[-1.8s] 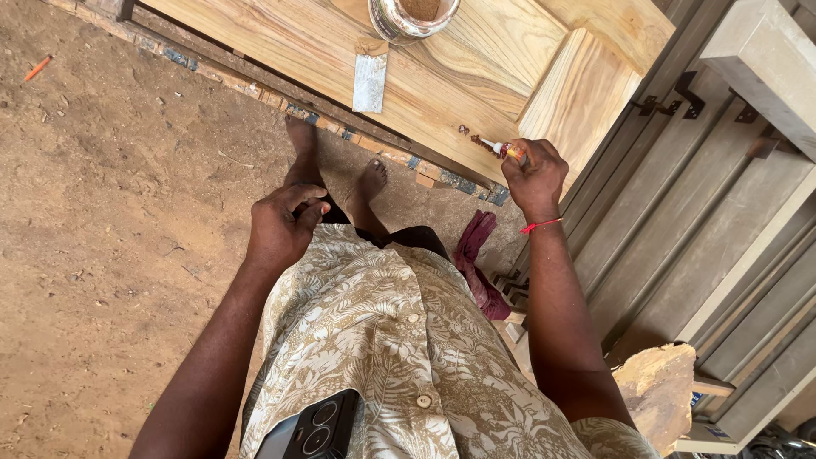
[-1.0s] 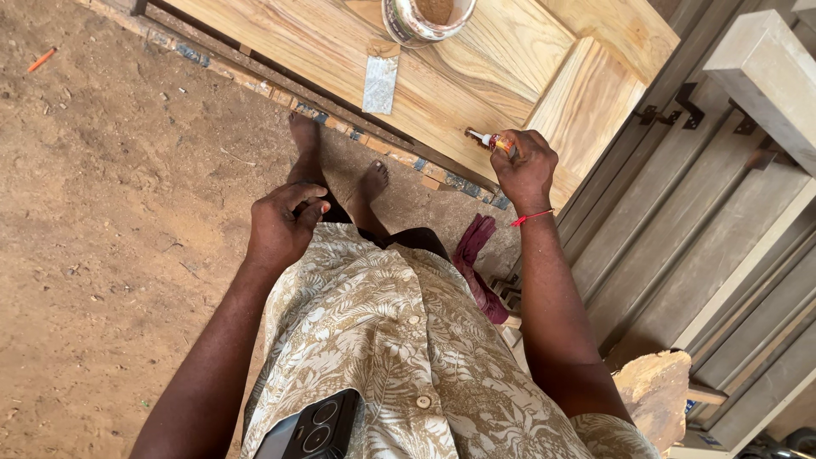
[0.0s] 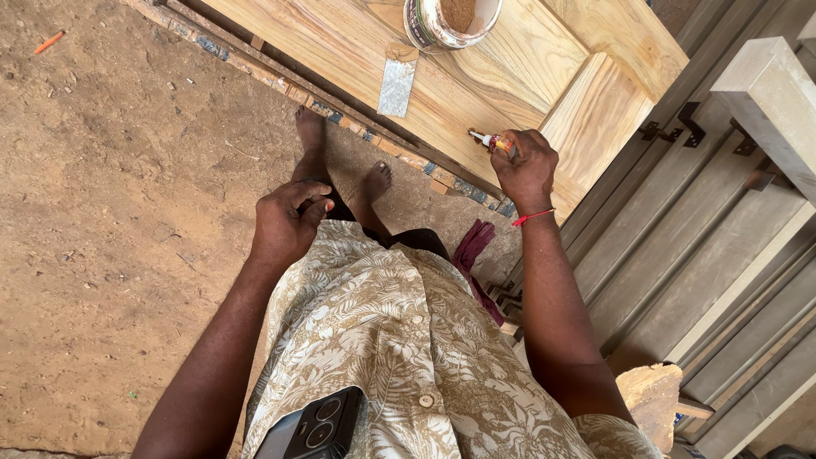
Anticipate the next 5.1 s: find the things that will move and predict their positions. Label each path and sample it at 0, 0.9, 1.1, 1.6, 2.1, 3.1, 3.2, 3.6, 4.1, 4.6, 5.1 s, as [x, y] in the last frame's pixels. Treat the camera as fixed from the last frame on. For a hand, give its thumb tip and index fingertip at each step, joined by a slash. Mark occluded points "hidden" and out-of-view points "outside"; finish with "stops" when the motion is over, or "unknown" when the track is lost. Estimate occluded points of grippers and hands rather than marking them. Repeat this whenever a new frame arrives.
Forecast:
small glue bottle with white nozzle: [497, 143] [494, 142] [491, 140] [484, 141] [473, 146] [408, 193] [409, 198] [400, 200] [410, 213] [410, 221] [379, 200]
left hand: [328, 203]/[327, 190] [324, 204]/[322, 189] [324, 203]/[322, 188] [323, 200]/[321, 185] [316, 193]/[315, 180] [478, 217]/[483, 204] [490, 233]/[494, 219] [487, 248]/[493, 232] [484, 247]/[488, 235] [495, 257]/[502, 247] [481, 242]/[485, 234]
right hand: [499, 149]/[506, 131] [495, 148]/[500, 130] [492, 146]/[497, 129] [487, 148]/[494, 130] [482, 154]/[487, 140] [483, 260]/[491, 230] [486, 271]/[494, 240] [469, 273]/[480, 244] [488, 289]/[504, 263] [494, 300]/[511, 273] [465, 267]/[463, 242]

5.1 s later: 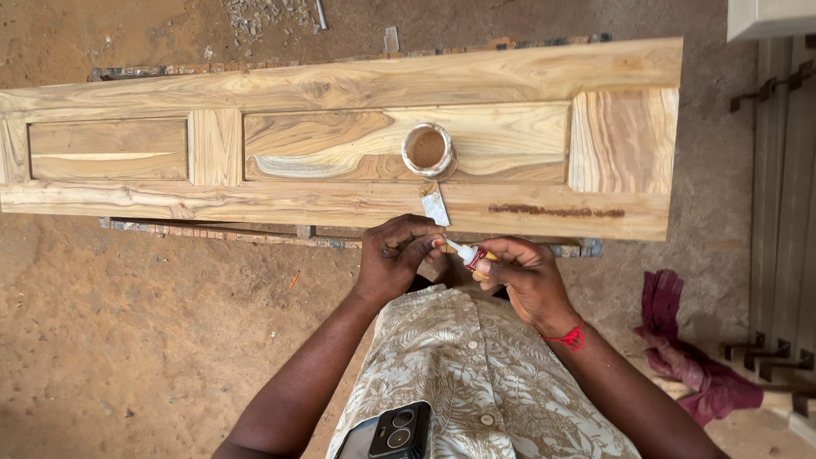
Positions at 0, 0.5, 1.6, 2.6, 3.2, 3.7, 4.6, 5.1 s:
small glue bottle with white nozzle: [476, 258] [477, 174] [478, 155] stops
flat metal putty scraper: [435, 205] [435, 205] [466, 211] [595, 280] [731, 273] [735, 259] [722, 230] [713, 226]
left hand: [437, 239]/[440, 234] [412, 215]/[404, 185] [482, 226]/[449, 214] [581, 299]/[586, 296] [595, 292]/[591, 290] [592, 251]/[591, 250] [522, 201]/[517, 200] [520, 200]/[516, 198]
right hand: [485, 263]/[479, 247] [461, 183]/[467, 165] [583, 293]/[592, 281] [581, 299]/[585, 272] [729, 278]/[725, 266] [738, 273]/[753, 272] [709, 218]/[719, 224] [698, 211]/[702, 214]

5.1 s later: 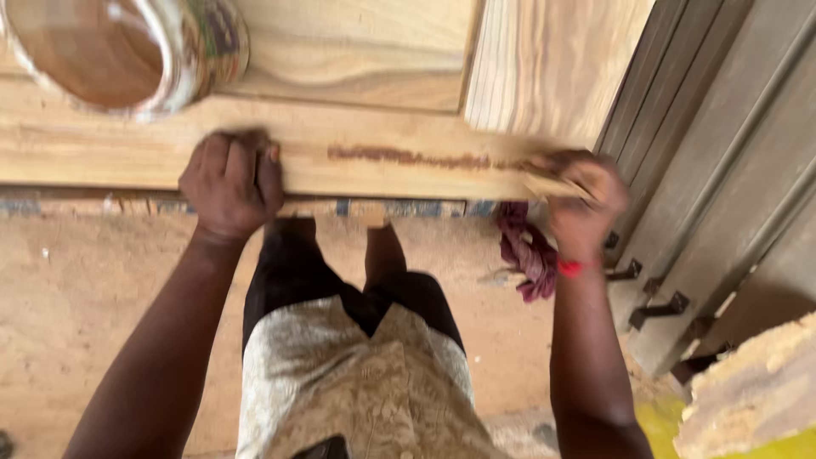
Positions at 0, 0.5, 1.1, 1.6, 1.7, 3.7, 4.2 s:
flat metal putty scraper: [558, 186] [595, 149] [480, 72] [467, 127] [451, 106] [344, 109] outside
white plastic tub of brown powder: [130, 51] [130, 51] [130, 51] [130, 51] [130, 51] hidden outside
left hand: [267, 153]/[257, 147] [234, 144]/[231, 142] [84, 98]/[72, 88] [76, 100]/[67, 87] [75, 95]/[68, 84] unknown
right hand: [543, 160]/[548, 167] [599, 164]/[615, 153] [494, 75]/[464, 45] [482, 137]/[458, 132] [471, 125]/[440, 96] [332, 110]/[343, 95] outside

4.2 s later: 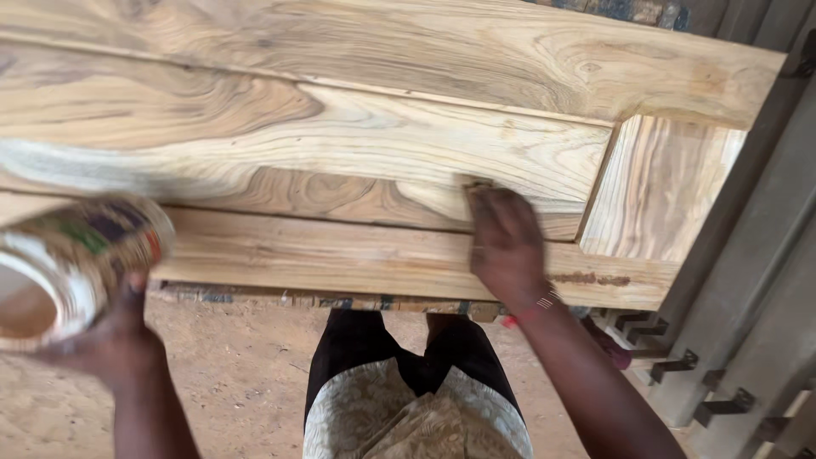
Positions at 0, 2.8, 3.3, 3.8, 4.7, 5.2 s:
flat metal putty scraper: [477, 194] [600, 267] [548, 250] [543, 235] [575, 243] [593, 247]
right hand: [489, 223]/[474, 193] [606, 272]/[611, 253] [568, 268]/[547, 245] [551, 252]/[532, 233] [533, 240]/[491, 233] [598, 259]/[571, 245]

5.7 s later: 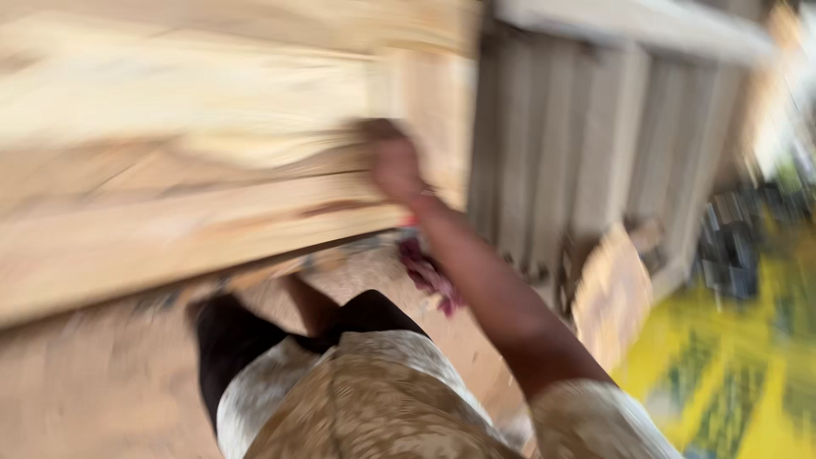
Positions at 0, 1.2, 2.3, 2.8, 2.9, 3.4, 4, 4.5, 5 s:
flat metal putty scraper: hidden [327, 221] outside outside hidden hidden hidden outside outside
right hand: [378, 141]/[360, 120] [330, 213]/[326, 206] outside unknown

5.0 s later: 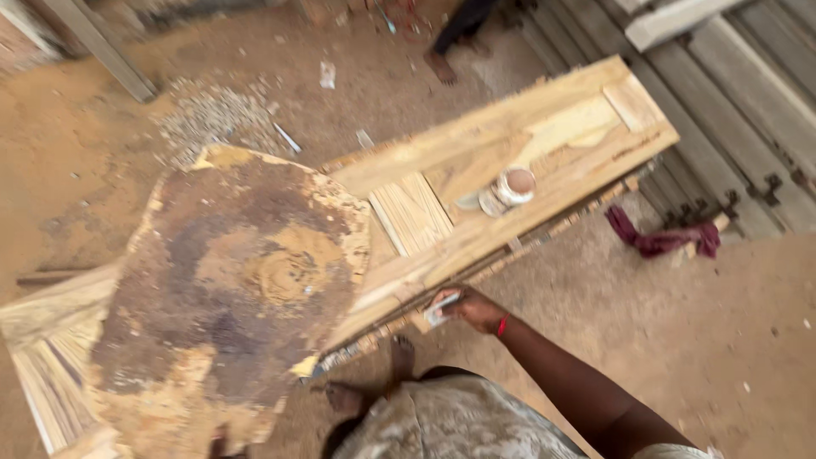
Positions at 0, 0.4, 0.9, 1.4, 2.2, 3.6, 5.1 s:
flat metal putty scraper: [437, 310] [497, 272] [440, 202] [425, 193] [429, 185] [378, 228] [394, 279]
putty-stained mixing board: [229, 301] [231, 268] stops
left hand: [231, 402]/[233, 398] [193, 438]/[193, 434] [315, 398]/[308, 395] [367, 257]/[363, 247] [371, 261]/[366, 252] [368, 264]/[365, 252] [331, 424]/[332, 423]
right hand: [438, 313]/[434, 310] [500, 270]/[492, 264] [443, 203]/[433, 195] [435, 194]/[424, 183] [432, 185]/[420, 185] [393, 226]/[377, 228] [407, 270]/[390, 275]

